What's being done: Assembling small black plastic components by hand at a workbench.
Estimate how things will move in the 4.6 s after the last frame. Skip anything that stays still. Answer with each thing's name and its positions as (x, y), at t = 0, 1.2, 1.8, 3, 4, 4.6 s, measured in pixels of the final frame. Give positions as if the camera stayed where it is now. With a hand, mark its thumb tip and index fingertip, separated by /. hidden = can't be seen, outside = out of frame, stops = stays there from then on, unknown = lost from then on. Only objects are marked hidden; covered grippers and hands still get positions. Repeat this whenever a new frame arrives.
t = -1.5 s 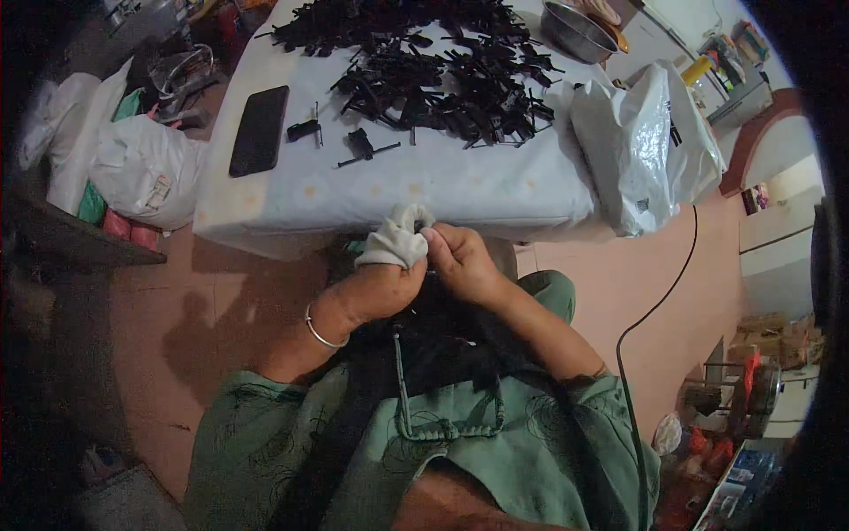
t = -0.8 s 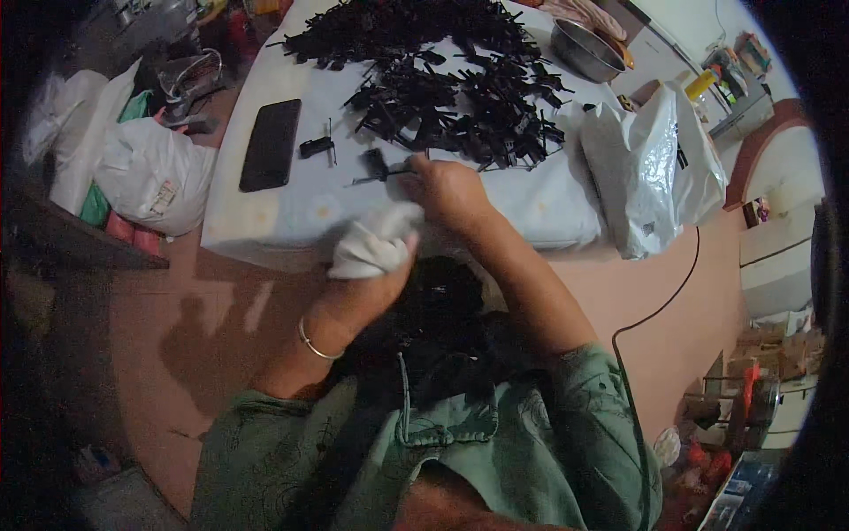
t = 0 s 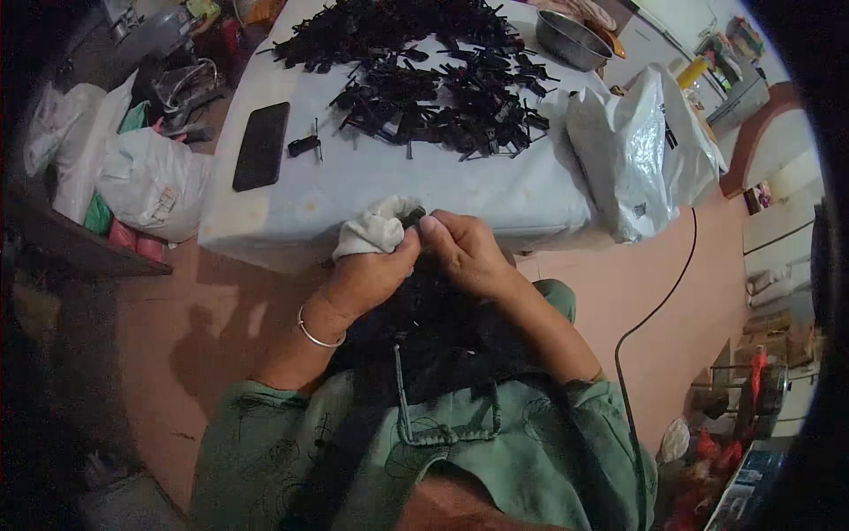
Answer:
black plastic part with stem: hidden hidden hidden (428, 209) (407, 206) (424, 223)
left hand: (414, 232)/(412, 211) (427, 237)/(434, 219) (431, 243)/(433, 227) (421, 217)/(422, 202) (412, 217)/(413, 197) (422, 241)/(426, 218)
right hand: (423, 225)/(430, 244) (429, 242)/(434, 239) (431, 227)/(430, 245) (431, 239)/(446, 231) (452, 243)/(452, 241) (438, 233)/(444, 247)

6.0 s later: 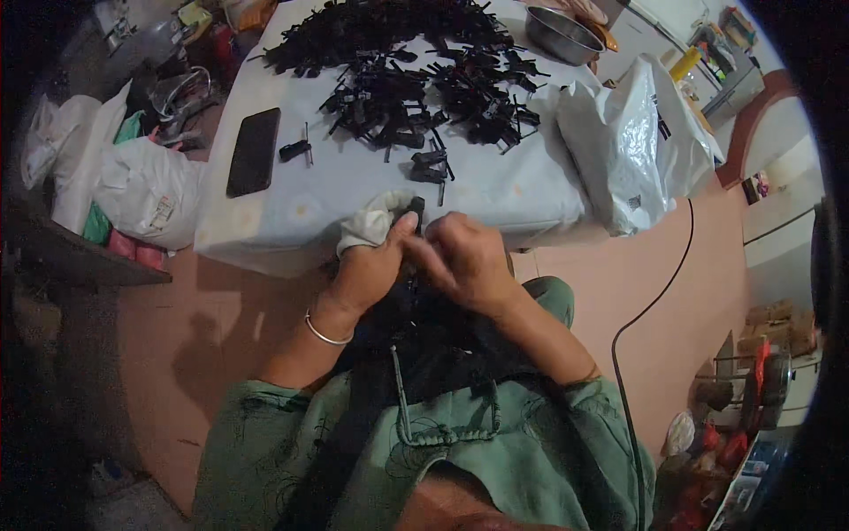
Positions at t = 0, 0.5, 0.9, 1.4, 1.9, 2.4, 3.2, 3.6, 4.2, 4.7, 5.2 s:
black plastic part with stem: (415, 210) (421, 220) (422, 222) (392, 208) (422, 230) (416, 233) hidden hidden hidden hidden hidden
black plastic part with stem: (430, 158) (430, 158) (430, 158) (430, 158) (430, 158) (430, 158) (463, 187) (428, 214) (429, 225) (414, 218) (422, 228)
left hand: (411, 219)/(409, 201) (418, 236)/(422, 212) (420, 240)/(420, 213) (399, 219)/(399, 204) (420, 248)/(425, 220) (414, 248)/(418, 222) (413, 217)/(408, 198) (420, 228)/(420, 212) (425, 235)/(426, 220) (414, 231)/(417, 206) (423, 244)/(428, 227)
right hand: (419, 239)/(432, 235) (423, 226)/(424, 245) (425, 226)/(423, 249) (432, 239)/(432, 242) (426, 236)/(432, 248) (419, 243)/(421, 258) (467, 188)/(466, 198) (420, 254)/(434, 247) (428, 230)/(433, 250) (443, 246)/(443, 240) (427, 237)/(434, 250)

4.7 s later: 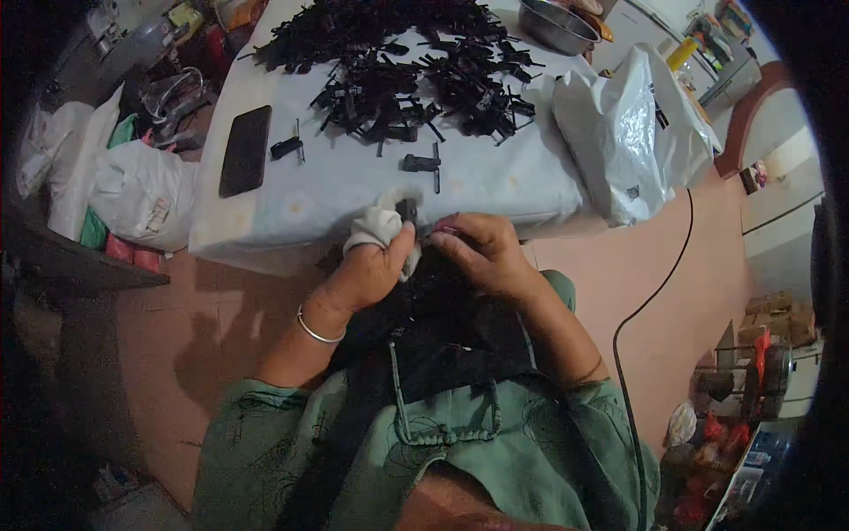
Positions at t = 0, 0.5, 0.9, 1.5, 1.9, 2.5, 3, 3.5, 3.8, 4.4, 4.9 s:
black plastic part with stem: (421, 165) (421, 165) (421, 164) (416, 205) (423, 215) (423, 223) (407, 209) (420, 223) (425, 227) hidden hidden
black plastic part with stem: hidden hidden hidden hidden hidden hidden hidden hidden hidden (433, 142) (418, 213)
left hand: (408, 226)/(410, 199) (418, 238)/(422, 220) (427, 234)/(424, 219) (407, 216)/(408, 195) (412, 221)/(411, 192) (425, 242)/(417, 219) (409, 220)/(408, 193) (423, 241)/(424, 221) (429, 246)/(429, 219) (408, 204)/(410, 182) (415, 220)/(406, 198)
right hand: (439, 240)/(438, 233) (422, 231)/(430, 243) (431, 175)/(442, 165) (421, 220)/(426, 223) (412, 241)/(429, 234) (423, 229)/(426, 250) (439, 241)/(436, 231) (427, 236)/(438, 250) (435, 221)/(444, 238) (445, 174)/(450, 161) (440, 252)/(431, 236)

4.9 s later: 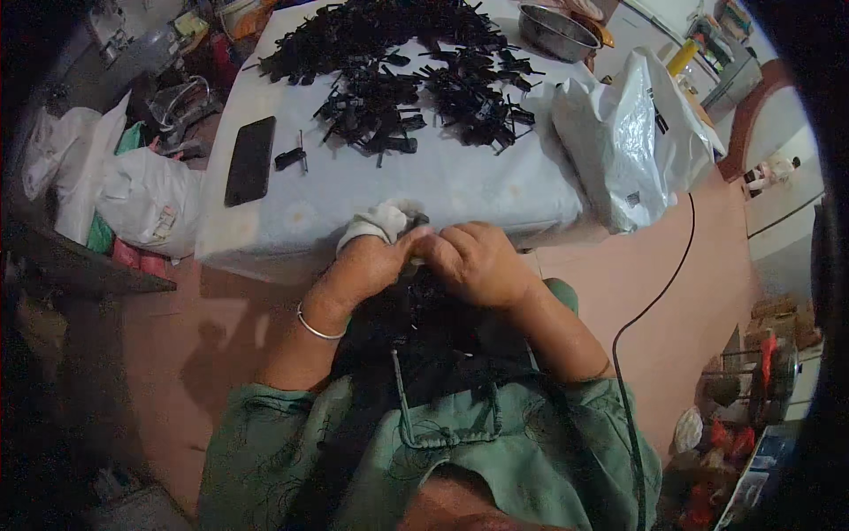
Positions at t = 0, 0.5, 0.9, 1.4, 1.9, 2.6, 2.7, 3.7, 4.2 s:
black plastic part with stem: (401, 145) (401, 145) (401, 145) (401, 145) (401, 145) (409, 153) (431, 167) (432, 235) (426, 235)
black plastic part with stem: hidden hidden hidden hidden hidden hidden (434, 146) (430, 164) (430, 164)
left hand: (417, 229)/(407, 208) (431, 240)/(436, 212) (430, 239)/(428, 218) (410, 227)/(411, 201) (420, 236)/(423, 210) (409, 241)/(411, 231) (403, 233)/(409, 226) (430, 243)/(432, 226) (425, 247)/(423, 228)
right hand: (440, 261)/(432, 245) (435, 212)/(448, 226) (431, 226)/(434, 243) (442, 242)/(443, 240) (425, 234)/(437, 247) (419, 163)/(423, 145) (436, 180)/(443, 162) (437, 228)/(453, 235) (431, 239)/(439, 253)

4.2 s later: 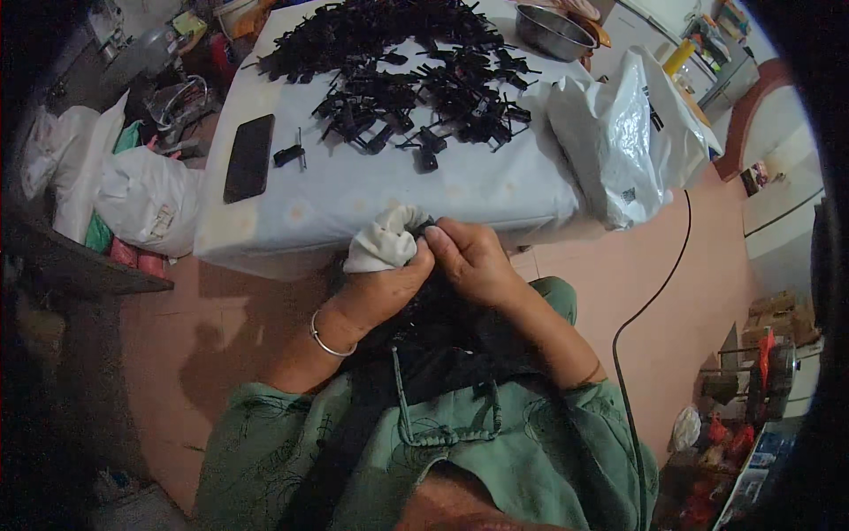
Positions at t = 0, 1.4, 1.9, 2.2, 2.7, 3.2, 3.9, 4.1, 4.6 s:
black plastic part with stem: (427, 159) (427, 159) (427, 159) (431, 158) (439, 237) (436, 222) (437, 230) (429, 227) (428, 229)
right hand: (429, 234)/(436, 248) (432, 242)/(436, 249) (433, 232)/(434, 254) (427, 170)/(447, 166) (445, 257)/(456, 239) (431, 264)/(440, 233) (435, 237)/(442, 252) (427, 225)/(422, 243) (427, 232)/(420, 249)

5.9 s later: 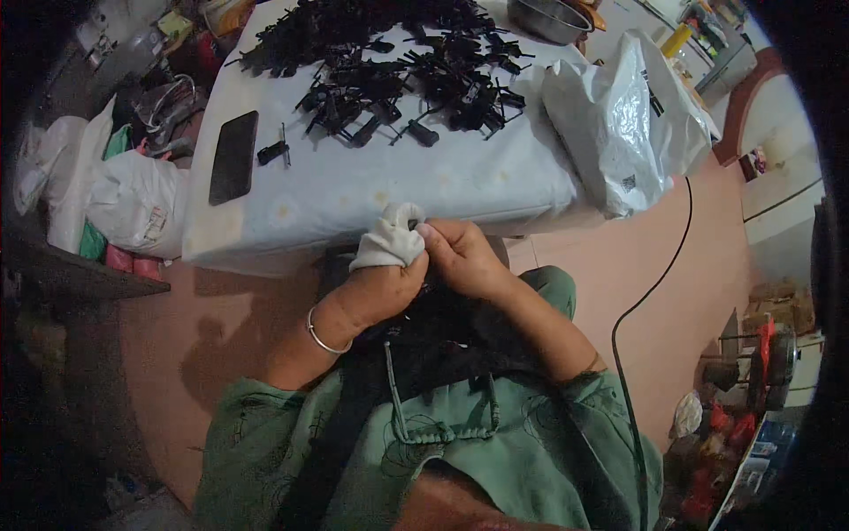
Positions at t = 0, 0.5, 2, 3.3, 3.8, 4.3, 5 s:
black plastic part with stem: (422, 133) (426, 139) (425, 234) (422, 227) (469, 195) hidden hidden
black plastic part with stem: hidden hidden hidden hidden hidden (421, 143) (473, 183)
left hand: (420, 246)/(421, 222) (404, 227)/(405, 221) (427, 250)/(423, 233) (426, 248)/(428, 228) (390, 211)/(382, 189) (402, 134)/(396, 114) (356, 153)/(353, 141)
right hand: (419, 229)/(417, 248) (426, 151)/(442, 138) (426, 236)/(427, 252) (425, 237)/(434, 253) (464, 199)/(476, 210) (442, 158)/(449, 157) (497, 203)/(498, 219)

